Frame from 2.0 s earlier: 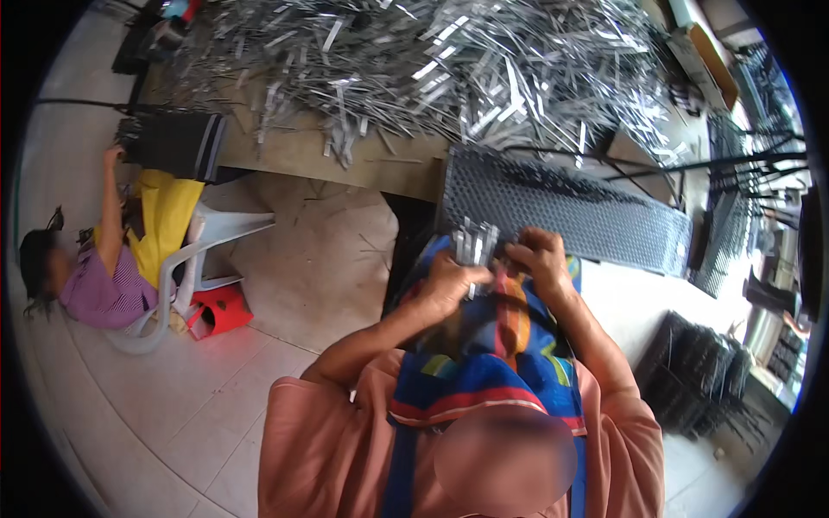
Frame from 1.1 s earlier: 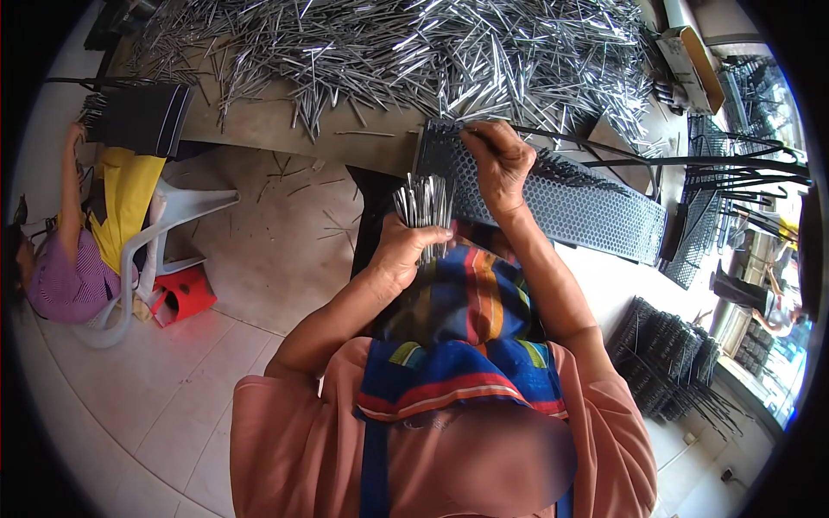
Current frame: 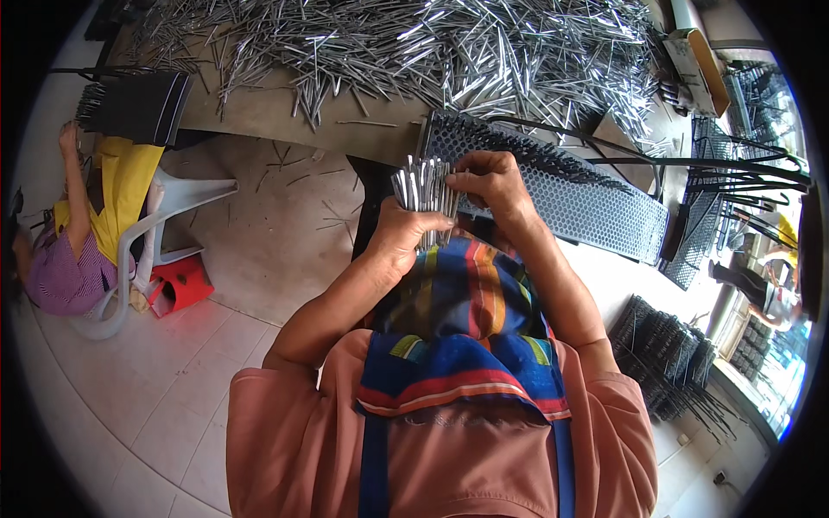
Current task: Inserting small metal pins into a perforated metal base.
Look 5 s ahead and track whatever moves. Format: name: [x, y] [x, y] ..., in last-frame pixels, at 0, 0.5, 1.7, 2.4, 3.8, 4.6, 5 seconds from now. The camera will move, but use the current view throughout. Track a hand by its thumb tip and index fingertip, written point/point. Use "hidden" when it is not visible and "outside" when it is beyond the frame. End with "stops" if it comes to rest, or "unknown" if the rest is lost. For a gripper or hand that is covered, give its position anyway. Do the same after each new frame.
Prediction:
left hand: [448, 219]/[445, 194] [440, 214]/[435, 199] [452, 223]/[453, 202] [456, 229]/[455, 208] stops
right hand: [452, 174]/[455, 176] [497, 122]/[497, 119] [459, 188]/[459, 188] [480, 191]/[481, 193] [488, 131]/[485, 121] [517, 145]/[518, 141] [510, 125]/[515, 120]

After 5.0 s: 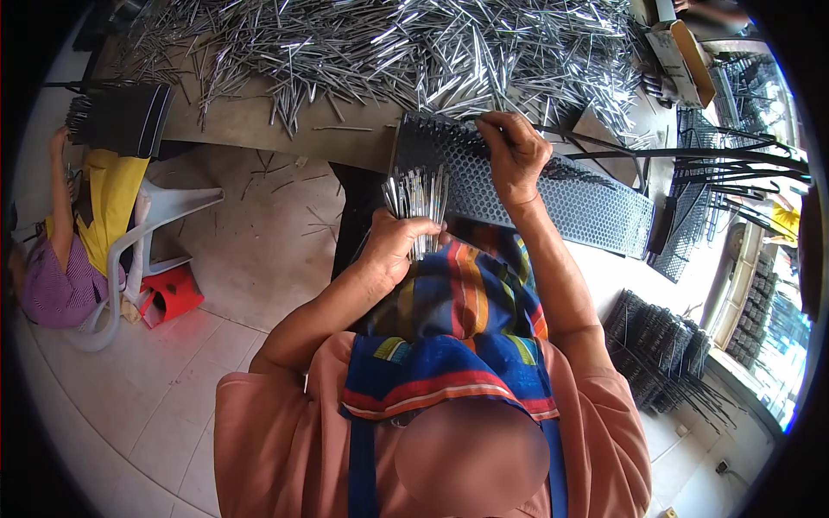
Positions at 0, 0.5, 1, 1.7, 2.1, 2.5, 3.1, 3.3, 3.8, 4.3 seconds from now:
bundle of metal pins: [417, 202] [418, 203] [415, 209] [392, 209] [388, 203] [389, 204] [389, 204] [390, 204] [400, 207] [399, 210]
left hand: [434, 226]/[437, 211] [435, 228]/[439, 212] [434, 231]/[437, 211] [417, 225]/[416, 220] [418, 219]/[416, 210] [416, 221]/[413, 210] [414, 220]/[416, 212] [415, 219]/[417, 214] [424, 225]/[424, 211] [422, 230]/[423, 221]
right hand: [484, 124]/[488, 118] [485, 121]/[487, 111] [456, 175]/[461, 170] [441, 133]/[443, 125] [424, 177]/[423, 165] [422, 165]/[423, 152] [420, 134]/[419, 125] [414, 124]/[411, 116] [425, 182]/[425, 182] [453, 133]/[454, 125]

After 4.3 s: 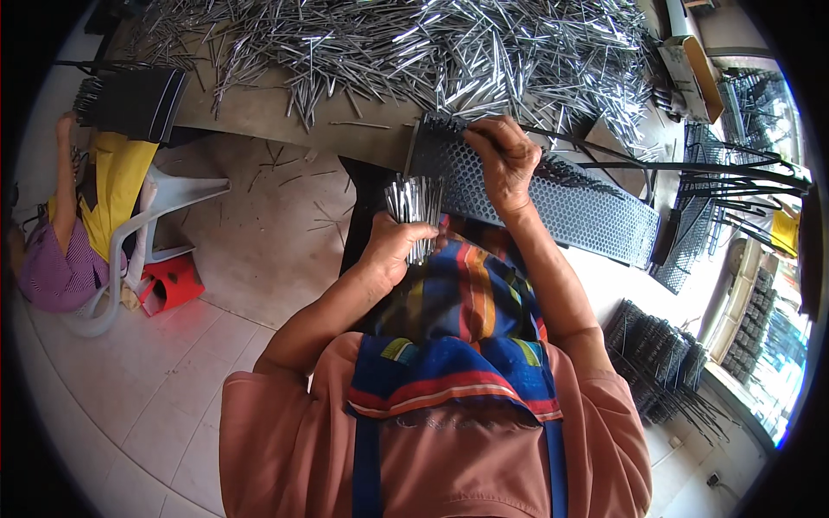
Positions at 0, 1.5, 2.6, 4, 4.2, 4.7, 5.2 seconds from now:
bundle of metal pins: [414, 208] [408, 202] [427, 207] stops
left hand: [437, 229]/[438, 221] [436, 220]/[435, 207] [446, 228]/[449, 218] [450, 230]/[450, 221] [452, 229]/[452, 221] [453, 232]/[457, 223] [451, 234]/[453, 215]
right hand: [473, 135]/[475, 128] [471, 160]/[472, 161] [475, 146]/[477, 135] [504, 140]/[504, 134] [509, 140]/[507, 134] [491, 141]/[490, 131] [494, 183]/[495, 178]

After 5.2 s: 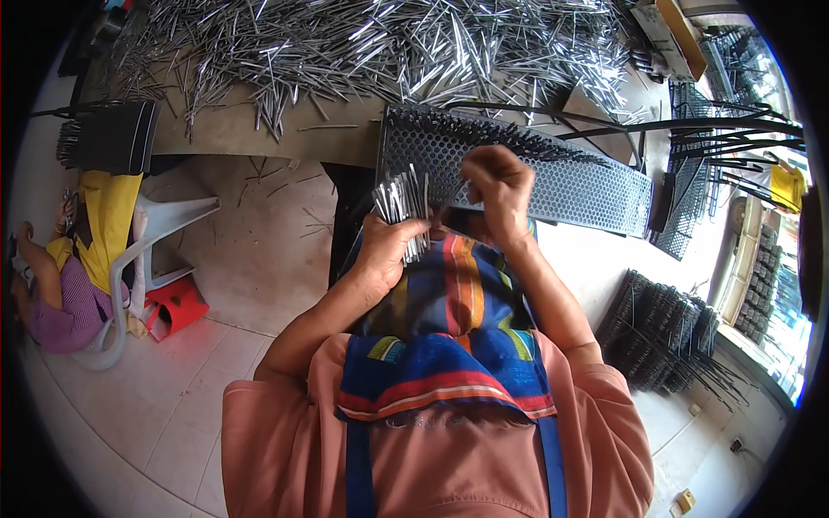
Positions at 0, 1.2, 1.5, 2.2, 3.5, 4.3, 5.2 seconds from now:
bundle of metal pins: [404, 205] [388, 209] [382, 205] [382, 204] [386, 211] [392, 221] [394, 211]
left hand: [429, 225]/[429, 206] [413, 226]/[413, 214] [409, 216]/[409, 211] [409, 215]/[413, 212] [414, 222]/[416, 215] [416, 235]/[415, 226] [420, 223]/[421, 211]
right hand: [465, 167]/[465, 162] [436, 121]/[440, 117] [426, 126]/[427, 119] [406, 127]/[405, 117] [440, 125]/[441, 119] [423, 129]/[424, 119] [457, 145]/[459, 143]

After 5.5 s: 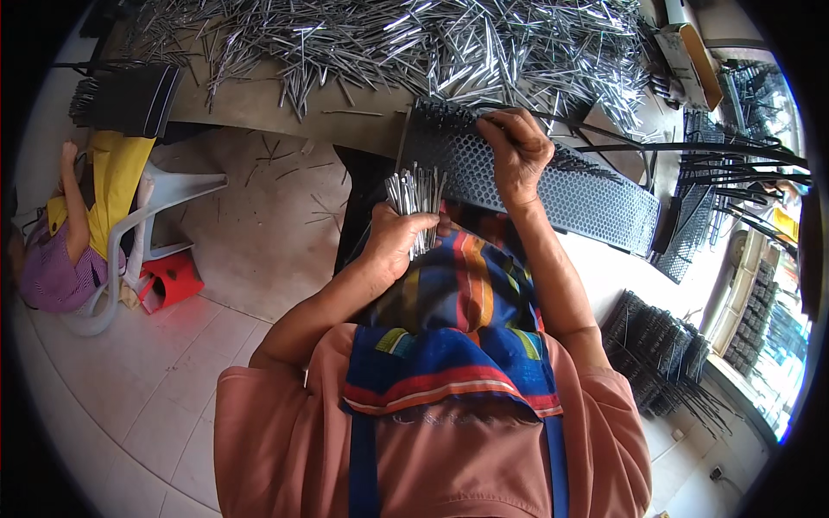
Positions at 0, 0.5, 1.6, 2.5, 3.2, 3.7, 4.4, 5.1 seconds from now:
bundle of metal pins: [416, 199] [420, 205] [429, 199] [427, 201] [436, 196] [429, 197] [427, 212] [405, 201]
left hand: [437, 216]/[440, 207] [439, 223]/[444, 207] [448, 219]/[452, 204] [447, 217]/[451, 211] [457, 215]/[460, 199] [453, 217]/[454, 207] [446, 229]/[450, 212] [428, 218]/[431, 208]
right hand: [484, 127]/[486, 119] [478, 131]/[481, 124] [453, 191]/[456, 196] [488, 142]/[492, 133] [480, 171]/[481, 166] [517, 132]/[522, 129] [454, 193]/[459, 198] [452, 131]/[451, 122]

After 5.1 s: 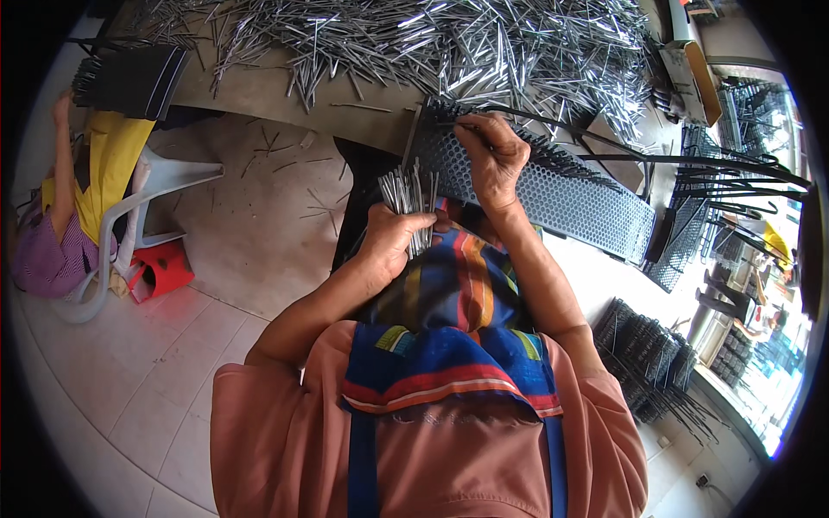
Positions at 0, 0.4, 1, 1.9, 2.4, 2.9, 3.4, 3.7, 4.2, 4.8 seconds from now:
bundle of metal pins: [411, 198] [410, 197] [403, 191] [411, 210] [409, 195] [419, 199] [423, 194] [428, 196] [431, 202] [448, 208]
left hand: [433, 216]/[437, 207] [432, 214]/[436, 205] [431, 206]/[434, 194] [431, 229]/[436, 214] [434, 213]/[438, 202] [437, 216]/[443, 201] [444, 208]/[448, 199] [450, 210]/[454, 196] [453, 220]/[458, 209] [467, 228]/[471, 216]
right hand: [463, 131]/[463, 122] [455, 128]/[455, 118] [441, 128]/[444, 123] [468, 135]/[472, 128] [461, 143]/[464, 132] [486, 138]/[488, 134] [473, 141]/[477, 132] [459, 184]/[461, 182] [490, 141]/[494, 134] [481, 175]/[484, 172]

